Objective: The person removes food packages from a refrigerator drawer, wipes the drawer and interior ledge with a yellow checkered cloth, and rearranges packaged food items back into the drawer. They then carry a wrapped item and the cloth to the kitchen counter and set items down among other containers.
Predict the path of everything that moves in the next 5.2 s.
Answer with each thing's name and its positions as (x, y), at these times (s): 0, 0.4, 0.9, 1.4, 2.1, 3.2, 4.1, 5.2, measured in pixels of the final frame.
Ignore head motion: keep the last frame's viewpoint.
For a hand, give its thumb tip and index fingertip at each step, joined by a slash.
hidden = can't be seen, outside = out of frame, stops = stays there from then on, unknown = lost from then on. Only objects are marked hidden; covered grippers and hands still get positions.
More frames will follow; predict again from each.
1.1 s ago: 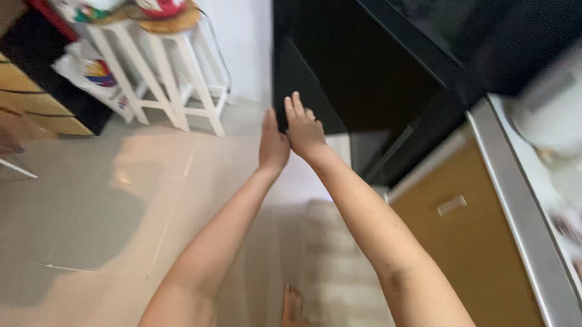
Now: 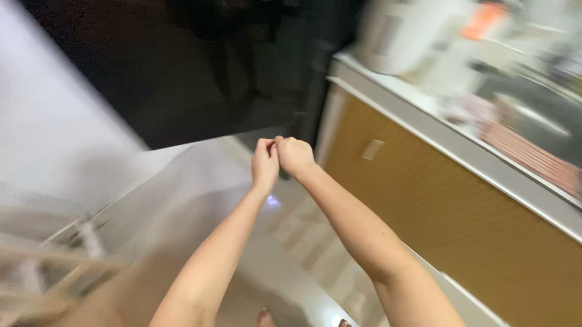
left hand: (275, 146)/(274, 144) (502, 207)/(498, 200) outside outside outside outside outside outside
right hand: (277, 149)/(280, 148) (526, 209)/(523, 219) outside outside outside outside outside outside

